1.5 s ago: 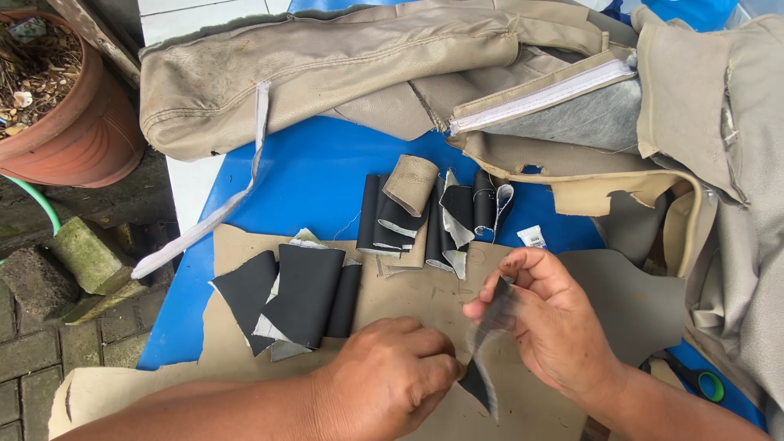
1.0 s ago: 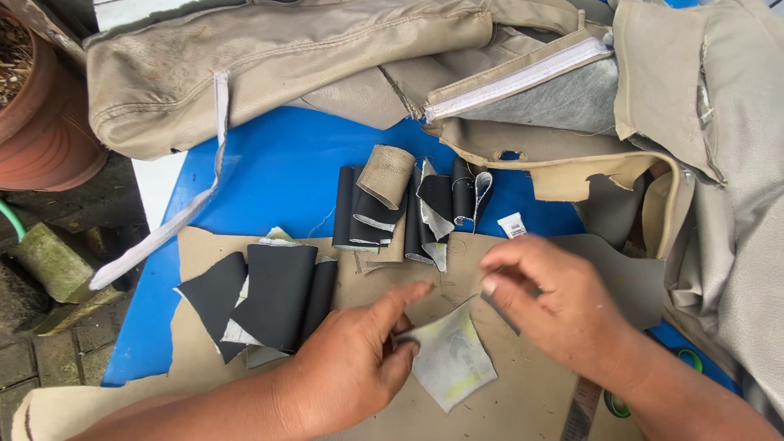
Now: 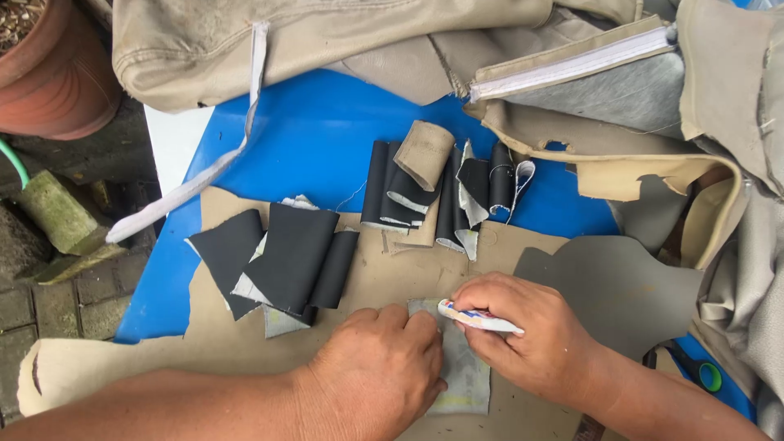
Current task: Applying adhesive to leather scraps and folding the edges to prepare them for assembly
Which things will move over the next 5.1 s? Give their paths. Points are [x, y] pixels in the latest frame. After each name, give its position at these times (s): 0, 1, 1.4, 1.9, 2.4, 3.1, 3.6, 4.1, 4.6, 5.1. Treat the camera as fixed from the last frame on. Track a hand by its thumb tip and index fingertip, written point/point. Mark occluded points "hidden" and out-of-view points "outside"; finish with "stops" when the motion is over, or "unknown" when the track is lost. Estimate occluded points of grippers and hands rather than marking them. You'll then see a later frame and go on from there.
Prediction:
white glue tube: [480, 320] [498, 323] [547, 256] [554, 259] stops
black leather scrap with lettered backing: [456, 365] [456, 365] [456, 365] [470, 368] [461, 376] [473, 368] [336, 289] [354, 285] stops
left hand: [441, 383]/[420, 359] [439, 370]/[415, 367] [431, 338]/[426, 290] [435, 374]/[435, 377] outside/[411, 416] [434, 365]/[457, 350] [327, 251]/[349, 236] [458, 381]/[457, 372] [452, 364]/[449, 353] [446, 372]/[442, 356]
right hand: [465, 319]/[458, 307] [490, 326]/[480, 316] [550, 284]/[572, 205] [512, 385]/[487, 373] [470, 423]/[479, 387] [480, 384]/[483, 365] [467, 400]/[457, 378] [474, 289]/[484, 226] [484, 275]/[499, 214] [499, 278]/[498, 235]

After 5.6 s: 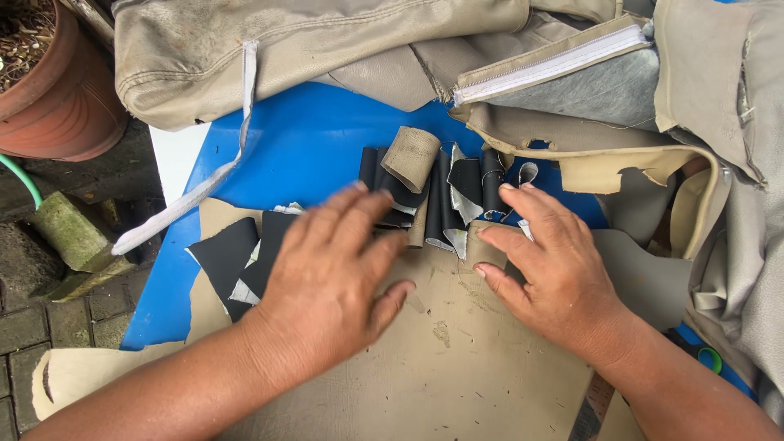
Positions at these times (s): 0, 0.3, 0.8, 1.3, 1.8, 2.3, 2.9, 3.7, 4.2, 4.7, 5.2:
white glue tube: [526, 229] [526, 229] [526, 229] [526, 229] [526, 229] [535, 244] [465, 311] [466, 298] [527, 259] [499, 253] [499, 253]
black leather scrap with grid backing: [402, 196] [402, 192] [459, 299] [455, 342] [453, 345] [462, 346] [457, 345] [457, 345] [457, 345] [454, 328] [450, 318]
left hand: [408, 290]/[402, 237] [412, 267]/[385, 199] [450, 376]/[453, 295] [449, 368]/[433, 363] [418, 315]/[407, 319] [444, 355]/[462, 310] [441, 415]/[439, 349] [434, 392]/[442, 337] [434, 377]/[417, 370] [419, 348]/[411, 359] [398, 307]/[396, 327]
right hand: [483, 264]/[487, 233] [473, 274]/[474, 247] [480, 312]/[481, 305] [462, 357]/[458, 349] [459, 405]/[454, 399] [554, 274]/[562, 252] [455, 314]/[448, 300] [459, 304]/[455, 293] [538, 301]/[533, 231] [491, 345]/[494, 340] [479, 310]/[467, 298]

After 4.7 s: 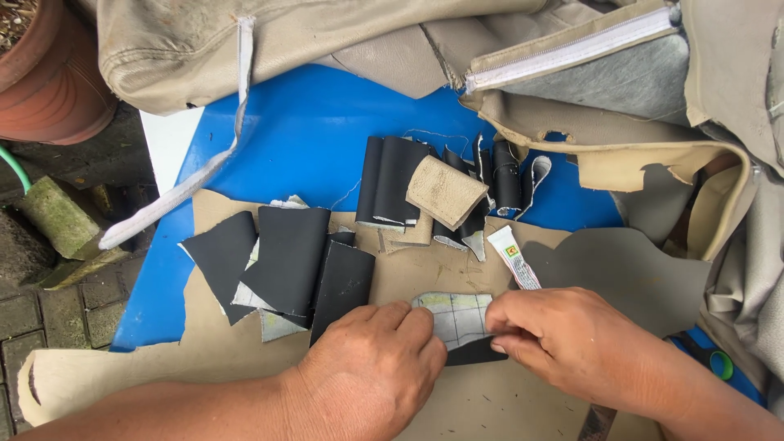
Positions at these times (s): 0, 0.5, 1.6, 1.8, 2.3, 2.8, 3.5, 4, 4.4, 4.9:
black leather scrap with grid backing: [462, 331] [458, 321] [447, 318] [450, 316] [469, 340] [463, 360] [351, 239] [331, 262] [315, 280] [315, 280]
black leather scrap with grid backing: [392, 181] [392, 181] [392, 181] [392, 181] [392, 181] [392, 181] [392, 181] [392, 181] [387, 145] [501, 285]
left hand: [425, 352]/[417, 363] [403, 308]/[401, 329] [428, 336]/[399, 321] [426, 341]/[401, 313] [452, 348]/[433, 342] [448, 356]/[457, 342] [311, 258]/[315, 289] [393, 273]/[383, 233] [407, 283]/[354, 193] [483, 412]/[473, 332]
right hand: [499, 347]/[502, 342] [487, 312]/[475, 298] [466, 341]/[468, 327] [476, 338]/[485, 330] [473, 358]/[471, 335] [482, 348]/[475, 339] [468, 352]/[461, 338] [467, 314]/[464, 285] [473, 312]/[469, 289] [518, 363]/[503, 272]

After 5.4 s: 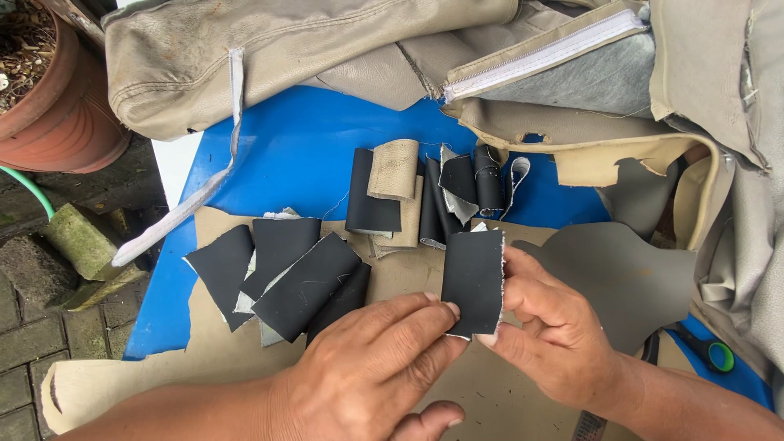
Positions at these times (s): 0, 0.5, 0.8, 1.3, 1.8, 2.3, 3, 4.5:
white glue tube: [487, 251] [487, 251] [487, 251] [508, 265] [462, 297] [453, 305] [511, 253] [498, 245]
black leather scrap with grid backing: [473, 283] [463, 291] [467, 329] [464, 339] [462, 345] [462, 345] [462, 345] [448, 319]
left hand: [462, 417]/[457, 338] [403, 292]/[409, 284] [423, 316]/[411, 321] [441, 363]/[436, 319] [445, 410]/[448, 347] [437, 383]/[447, 340] [435, 364]/[428, 366] [407, 329]/[428, 307]
right hand: [482, 328]/[467, 316] [468, 327]/[454, 278] [517, 303]/[516, 298] [506, 296]/[498, 269] [465, 302]/[455, 289] [460, 308]/[445, 295] [525, 282]/[525, 243] [475, 314]/[465, 304]

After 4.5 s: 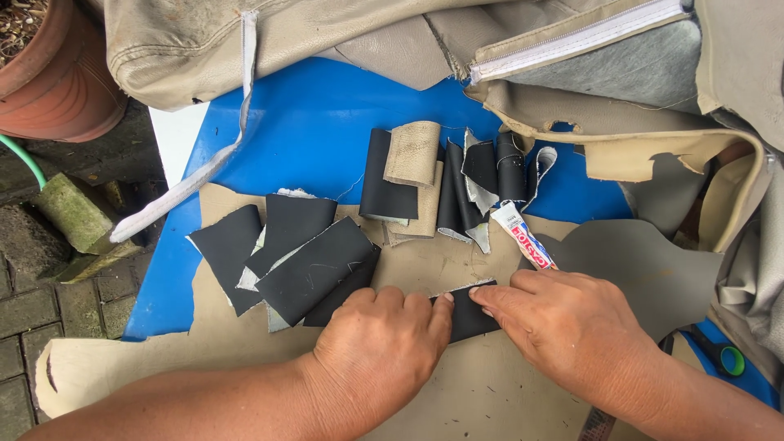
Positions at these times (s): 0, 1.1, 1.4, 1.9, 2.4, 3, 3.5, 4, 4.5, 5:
black leather scrap with grid backing: [466, 312] [463, 335] [380, 217] hidden hidden hidden [373, 221] stops
black leather scrap with plain gray backing: [383, 189] [383, 189] [383, 189] [383, 189] [383, 189] [426, 177] [527, 306] [474, 305] [507, 310] [490, 344]
left hand: [421, 320]/[444, 299] [409, 341]/[418, 340] [344, 243]/[362, 202] [378, 245]/[375, 210] [369, 256]/[386, 203] [425, 293]/[396, 204] outside/[484, 323] [466, 347]/[450, 296] [470, 368]/[472, 379] [462, 364]/[463, 340]
right hand: [491, 308]/[481, 297] [469, 352]/[470, 313] [475, 335]/[466, 306] [472, 327]/[469, 307] [471, 327]/[468, 314] [474, 324]/[469, 307] [550, 313]/[551, 234] [497, 316]/[500, 315] [536, 281]/[513, 272] [523, 264]/[508, 246]

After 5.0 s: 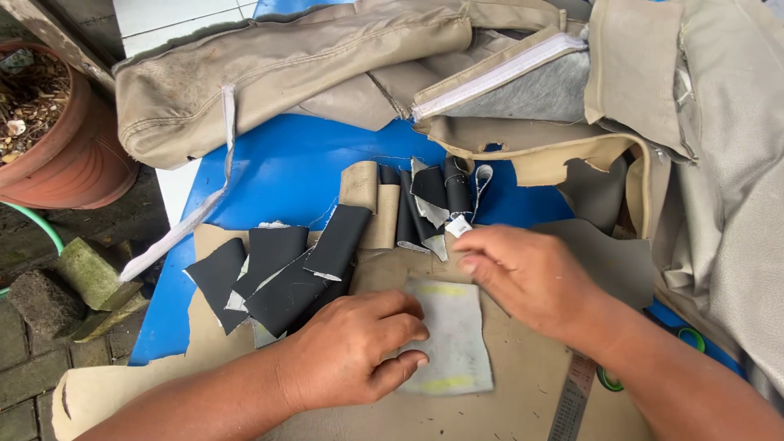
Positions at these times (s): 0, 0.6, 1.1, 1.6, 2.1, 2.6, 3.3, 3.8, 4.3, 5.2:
white glue tube: [459, 228] [469, 238] [421, 277] [413, 271] [410, 266] [436, 264] [460, 218] stops
black leather scrap with plain gray backing: [447, 337] [449, 337] [449, 337] [449, 337] [449, 337] [449, 337] [444, 311] [444, 307] [438, 307] [429, 319]
left hand: [422, 357]/[423, 335] [442, 420]/[439, 367] [428, 352]/[431, 348] [428, 356]/[427, 353] [430, 356]/[423, 355] [422, 371]/[421, 365] [421, 336]/[418, 307] [409, 310]/[425, 287] [418, 305]/[412, 263] [419, 341]/[425, 330]
right hand: [467, 263]/[456, 249] [479, 263]/[490, 238] [449, 305]/[442, 287] [442, 295]/[437, 283] [449, 293]/[444, 280] [478, 304]/[501, 296] [476, 320]/[466, 297] [463, 302]/[457, 279] [460, 298]/[450, 267] [449, 320]/[441, 318]

